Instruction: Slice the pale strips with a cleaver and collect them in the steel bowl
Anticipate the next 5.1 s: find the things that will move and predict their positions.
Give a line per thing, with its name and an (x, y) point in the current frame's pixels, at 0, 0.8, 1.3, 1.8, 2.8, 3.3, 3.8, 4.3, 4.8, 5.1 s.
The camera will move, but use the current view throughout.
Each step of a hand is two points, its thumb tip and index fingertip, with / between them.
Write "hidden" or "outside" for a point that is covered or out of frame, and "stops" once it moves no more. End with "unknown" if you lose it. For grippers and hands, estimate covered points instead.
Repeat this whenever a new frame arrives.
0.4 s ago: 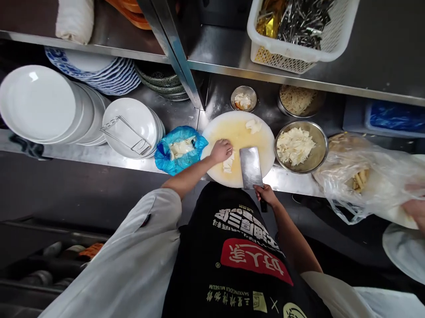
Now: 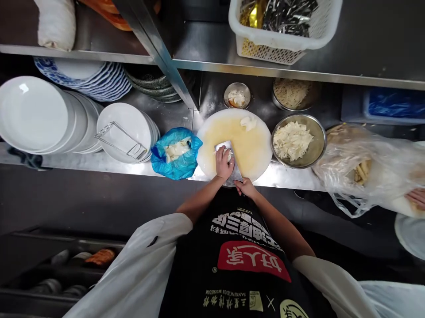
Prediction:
steel cleaver: (230, 165) (317, 157) (303, 155) (256, 166) (257, 157) (249, 171) (250, 169) (258, 167) (258, 167) (248, 169)
small pale food piece: (248, 124) (252, 115) (241, 150) (235, 155) (235, 156) (235, 162) (234, 160) (236, 160) (236, 157) (228, 161)
left hand: (235, 159)/(232, 150) (253, 126)/(254, 118) (236, 155)/(241, 154) (229, 164)/(234, 161) (229, 165)/(233, 163) (231, 163)/(233, 163) (232, 164)/(233, 165) (232, 164)/(233, 165) (236, 165)/(239, 164) (223, 167)/(227, 167)
right hand: (235, 181)/(240, 188) (311, 178)/(309, 177) (300, 178)/(297, 181) (266, 184)/(267, 188) (266, 173)/(268, 177) (260, 188)/(261, 191) (261, 188)/(262, 192) (266, 183)/(267, 188) (266, 184)/(267, 192) (261, 186)/(264, 190)

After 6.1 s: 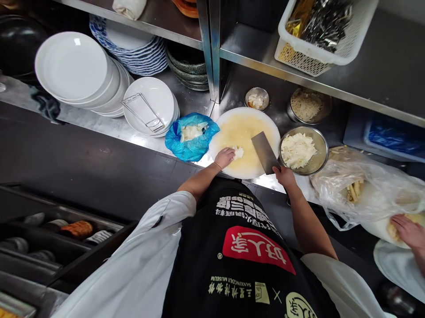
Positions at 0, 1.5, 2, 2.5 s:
steel cleaver: (265, 153) (250, 169) (243, 172) (242, 159)
right hand: (274, 168)/(274, 171) (256, 188)/(257, 190) (250, 190)/(250, 193) (248, 182)/(249, 183)

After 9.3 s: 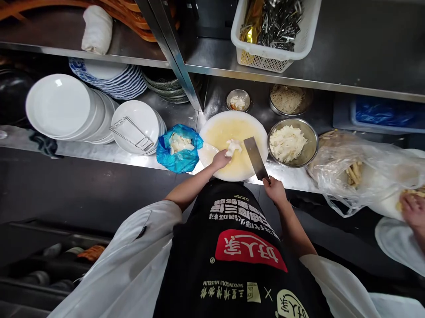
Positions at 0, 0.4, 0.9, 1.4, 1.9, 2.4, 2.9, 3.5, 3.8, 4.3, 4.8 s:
steel cleaver: (256, 159) (243, 157) (236, 157) (233, 150) (250, 150) (250, 149) (236, 159) (228, 159) (229, 155) (235, 139) (236, 158)
long pale food strip: (232, 148) (229, 148) (226, 149) (223, 155) (225, 128) (226, 129) (223, 139) (224, 139) (224, 138) (223, 148) (224, 137)
left hand: (230, 158)/(230, 153) (227, 157)/(225, 155) (226, 157)/(224, 158) (228, 155)/(228, 156) (227, 130)/(222, 125) (222, 150)/(224, 151) (213, 168)/(215, 167) (213, 170)/(216, 170) (213, 170)/(215, 170) (214, 171)/(215, 168) (216, 167)/(217, 167)
right hand: (264, 178)/(264, 181) (254, 177)/(255, 177) (248, 172)/(249, 173) (246, 164)/(246, 165) (260, 167)/(259, 169) (259, 166)/(258, 168) (251, 172)/(253, 175) (240, 166)/(244, 169) (241, 165)/(245, 167) (247, 150)/(251, 154) (248, 168)/(251, 172)

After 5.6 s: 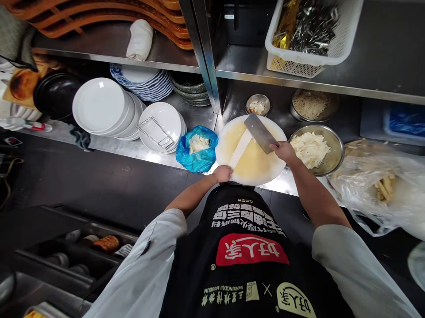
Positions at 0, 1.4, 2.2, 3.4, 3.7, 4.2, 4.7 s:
steel cleaver: (261, 133) (265, 132) (268, 156) (262, 137) (262, 141) (260, 151) (258, 164)
long pale food strip: (241, 148) (240, 150) (260, 112) (245, 147) stops
left hand: (229, 175)/(229, 176) (227, 176)/(227, 178) (260, 98)/(264, 99) (236, 177)/(239, 176) stops
right hand: (271, 146)/(275, 149) (274, 147)/(277, 150) (274, 172)/(273, 175) (271, 157)/(270, 157) (271, 162)/(269, 163) (270, 171)/(269, 173) (268, 182)/(268, 183)

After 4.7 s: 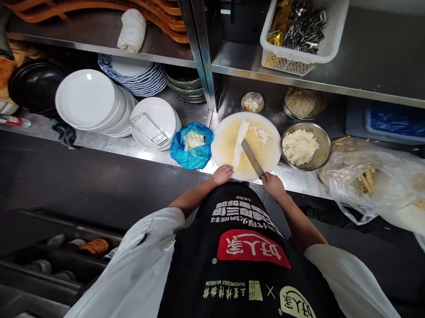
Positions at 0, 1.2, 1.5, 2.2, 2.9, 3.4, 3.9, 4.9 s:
steel cleaver: (252, 159) (247, 180) (248, 184) (245, 162) (248, 146) (253, 130) (260, 154) (251, 156)
long pale food strip: (240, 144) (240, 142) (240, 143) (240, 140) (240, 141) (239, 144) (238, 147) (251, 145)
left hand: (230, 175)/(233, 174) (230, 176)/(234, 174) (230, 176)/(234, 174) (231, 174)/(233, 174) (234, 170)/(235, 169) (234, 169)/(235, 168) (241, 134)/(243, 128) (258, 151)/(256, 141)
right hand: (263, 176)/(262, 178) (260, 198)/(261, 199) (262, 200)/(263, 202) (260, 177)/(260, 178) (263, 160)/(263, 162) (264, 146)/(265, 148) (271, 170)/(273, 175) (256, 172)/(258, 178)

